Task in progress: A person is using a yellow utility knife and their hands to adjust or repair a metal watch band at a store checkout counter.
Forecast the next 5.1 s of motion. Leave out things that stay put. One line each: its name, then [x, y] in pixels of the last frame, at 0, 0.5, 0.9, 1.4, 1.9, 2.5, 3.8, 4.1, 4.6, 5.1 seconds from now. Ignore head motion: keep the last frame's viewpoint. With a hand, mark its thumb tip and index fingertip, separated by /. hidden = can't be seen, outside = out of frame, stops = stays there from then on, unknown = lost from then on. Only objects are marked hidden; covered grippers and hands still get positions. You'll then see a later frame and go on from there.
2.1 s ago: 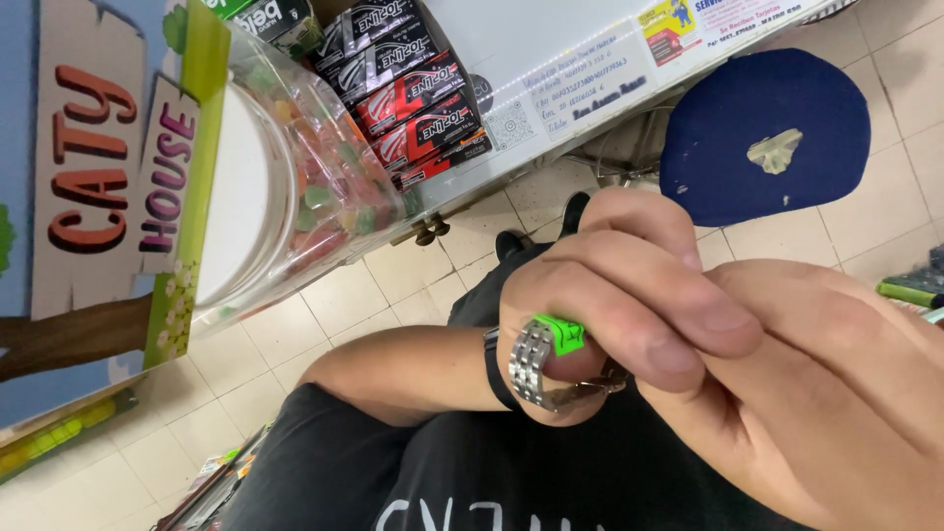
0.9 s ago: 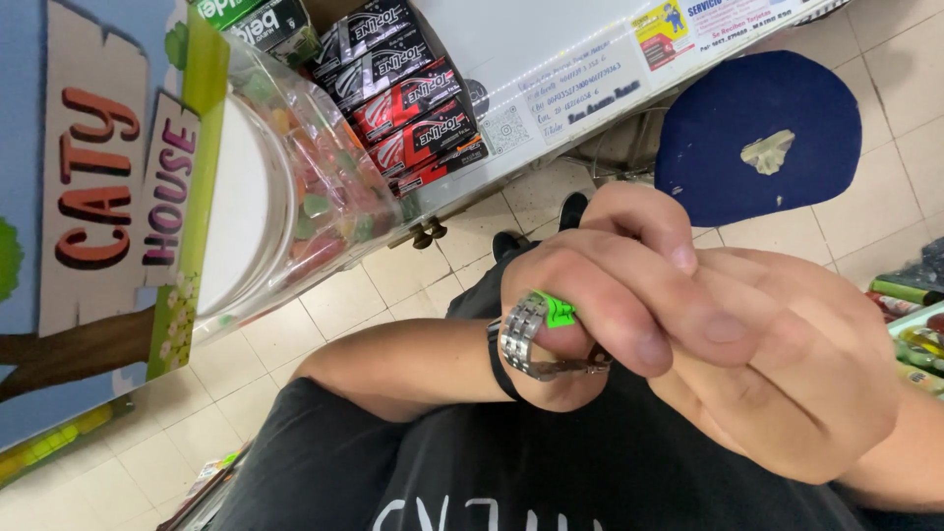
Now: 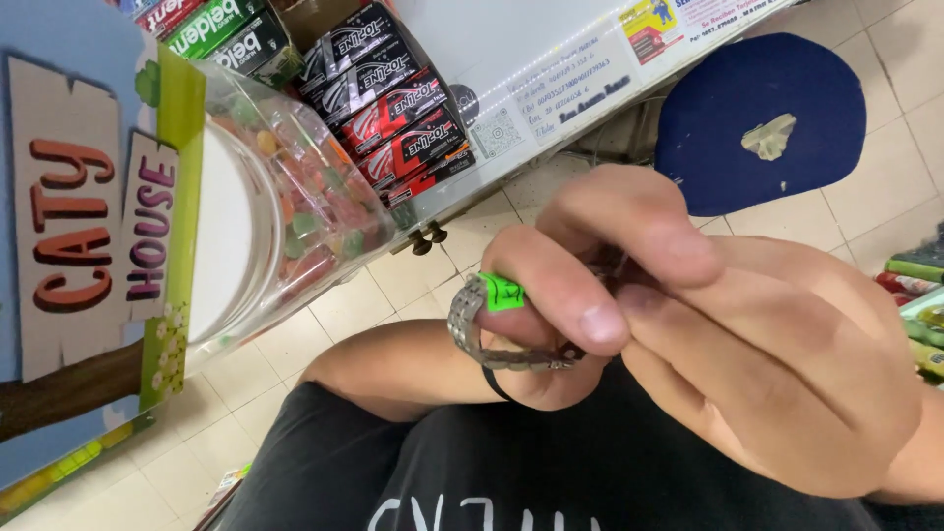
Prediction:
silver metal watch with green tag: [509, 324] [549, 270] [517, 268] [547, 285] [569, 323] [581, 346] [622, 323] [626, 329] [608, 316] [603, 312]
yellow utility knife: hidden hidden [729, 334] [736, 325] [745, 326] [734, 358] hidden hidden hidden hidden
left hand: [503, 315]/[604, 326] [560, 235]/[591, 239] [566, 228]/[559, 206] [553, 246]/[594, 235] [579, 267]/[614, 243] [603, 318]/[644, 294] [613, 333]/[715, 289] [607, 322]/[742, 281] [608, 303]/[757, 277] [600, 306]/[751, 289]
right hand: [620, 302]/[634, 285] [647, 323]/[653, 269] [687, 328]/[717, 289] [687, 308]/[700, 265] [699, 299]/[712, 257] [677, 291]/[647, 297] [705, 286]/[687, 285] [717, 295]/[709, 311] [712, 287]/[714, 278] [708, 283]/[707, 268]

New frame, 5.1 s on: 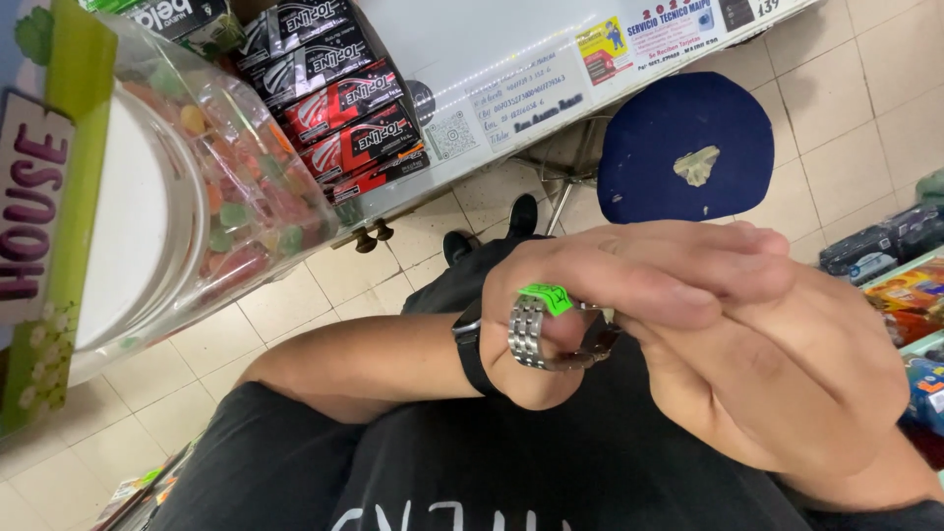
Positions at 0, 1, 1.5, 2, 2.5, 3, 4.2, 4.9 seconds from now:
silver metal watch with green tag: [558, 327] [549, 351] [547, 377] [559, 389] [577, 385] [565, 361] [585, 383] [571, 341]
left hand: [561, 326]/[703, 317] [570, 345]/[686, 335] [645, 360]/[675, 354] [633, 380]/[675, 358] [641, 383]/[698, 341] [567, 383]/[691, 344] [672, 371]/[709, 326] [598, 366]/[713, 322]
right hand: [653, 302]/[653, 287] [642, 328]/[599, 272] [642, 338]/[599, 268] [638, 337]/[587, 260] [670, 337]/[630, 328] [652, 326]/[630, 270] [674, 330]/[668, 313] [703, 307]/[746, 284]

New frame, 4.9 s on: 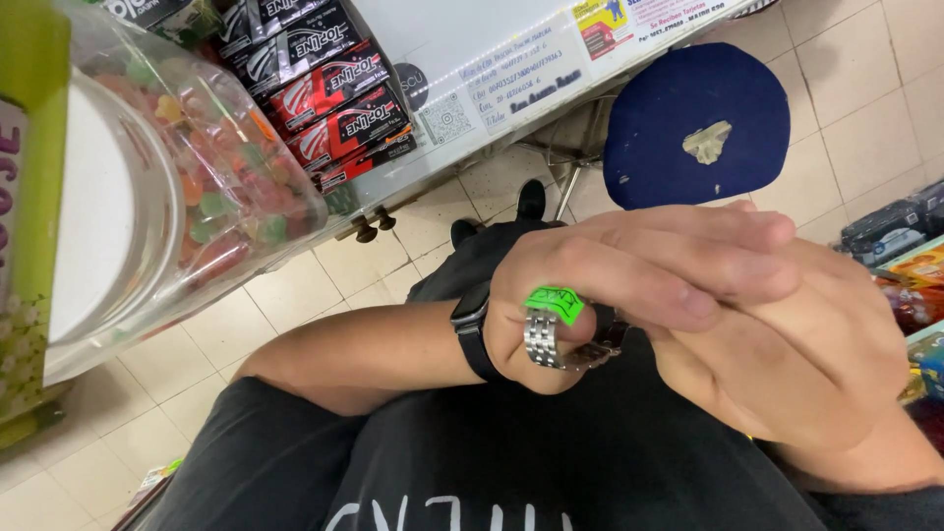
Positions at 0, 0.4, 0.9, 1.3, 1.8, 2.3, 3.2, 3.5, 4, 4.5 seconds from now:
silver metal watch with green tag: [568, 330] [565, 328] [564, 326] [561, 321] [583, 345] [572, 315] [590, 246] [572, 195] [717, 142] [938, 35]
left hand: [589, 357]/[709, 309] [599, 344]/[702, 307] [583, 321]/[690, 311] [603, 325]/[701, 304] [587, 370]/[713, 306] [591, 316]/[713, 312] [547, 198]/[669, 238] [580, 136]/[617, 177] [751, 96]/[759, 102] outside
right hand: [709, 292]/[753, 266] [658, 293]/[648, 239] [671, 298]/[664, 276] [700, 308]/[676, 273] [670, 289]/[669, 279] [669, 300]/[664, 275] [716, 314]/[725, 287] [832, 131]/[857, 129] outside outside

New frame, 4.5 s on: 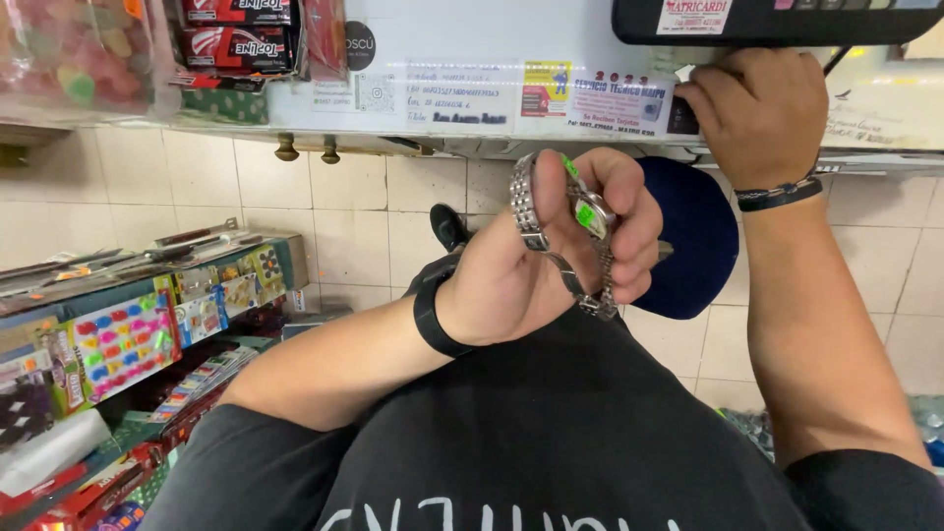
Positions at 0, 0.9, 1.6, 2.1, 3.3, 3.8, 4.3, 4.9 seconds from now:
silver metal watch with green tag: [572, 229] [606, 339] [673, 383] [698, 446] [685, 452] [676, 457] [670, 452] [666, 457]
left hand: [554, 161]/[615, 214] [608, 403]/[731, 292] outside/[818, 292] outside/[806, 321] [729, 476]/[840, 380] [702, 463]/[836, 391] [702, 457]/[825, 394] [718, 460]/[828, 396]
right hand: [684, 71]/[702, 74] [638, 322]/[695, 338] [655, 349]/[688, 317] [687, 388]/[737, 416] [708, 409]/[726, 431] [707, 428]/[718, 439] [706, 413]/[706, 421] [709, 410]/[756, 459]

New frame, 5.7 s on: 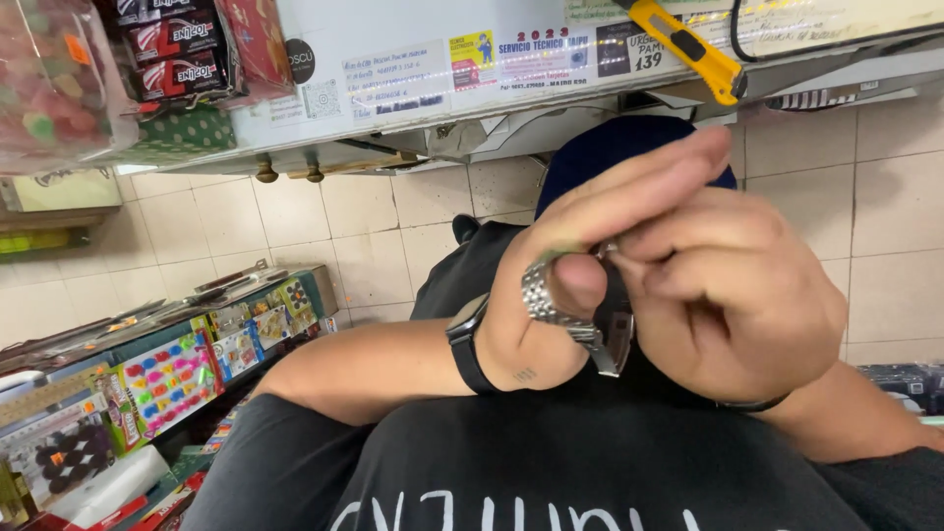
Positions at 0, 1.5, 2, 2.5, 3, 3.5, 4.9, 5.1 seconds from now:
silver metal watch with green tag: [578, 307] [597, 235] [606, 220] [581, 234] [551, 323] [555, 220] hidden [678, 220]
left hand: [571, 283]/[688, 165] [606, 204]/[703, 142] [614, 197]/[702, 143] [582, 202]/[677, 135] [559, 296]/[671, 229] [540, 170]/[592, 209] [619, 245]/[660, 199] [639, 231]/[694, 169]
right hand: [628, 262]/[658, 293] [634, 214]/[633, 213] [642, 214]/[637, 206] [631, 199]/[624, 206] [619, 232]/[618, 225] [588, 238]/[593, 204] [654, 284]/[629, 268] [657, 258]/[665, 261]

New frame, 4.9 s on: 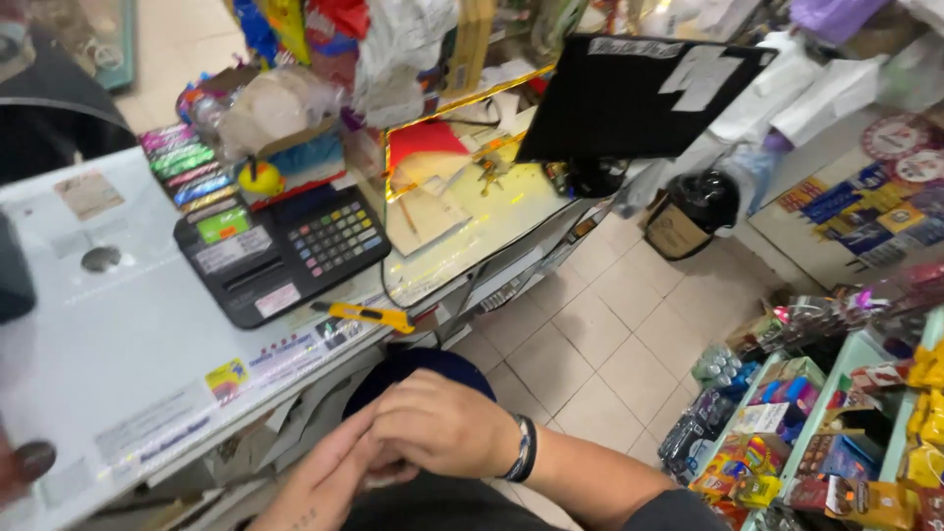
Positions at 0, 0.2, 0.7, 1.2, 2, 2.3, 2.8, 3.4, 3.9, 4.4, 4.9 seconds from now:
silver metal watch with green tag: hidden [388, 398] [363, 429] [343, 430] [361, 415] [367, 404] [374, 402] [355, 475] [370, 430] [385, 385] [380, 398]
left hand: [378, 434]/[394, 394] [369, 416]/[390, 368] [356, 469]/[363, 377] [338, 464]/[345, 376] [365, 436]/[362, 362] [370, 428]/[368, 355] [377, 432]/[376, 360] [380, 478]/[380, 411] [382, 404]/[399, 378] [404, 423]/[391, 342] [417, 447]/[391, 355]
right hand: [386, 438]/[374, 440] [386, 425]/[391, 424] [376, 449]/[406, 449] [366, 453]/[375, 461] [374, 425]/[375, 430] [391, 417]/[392, 418] [396, 427]/[399, 424] [386, 471]/[370, 469] [412, 418]/[388, 413] [413, 412]/[400, 412] [406, 428]/[394, 424]

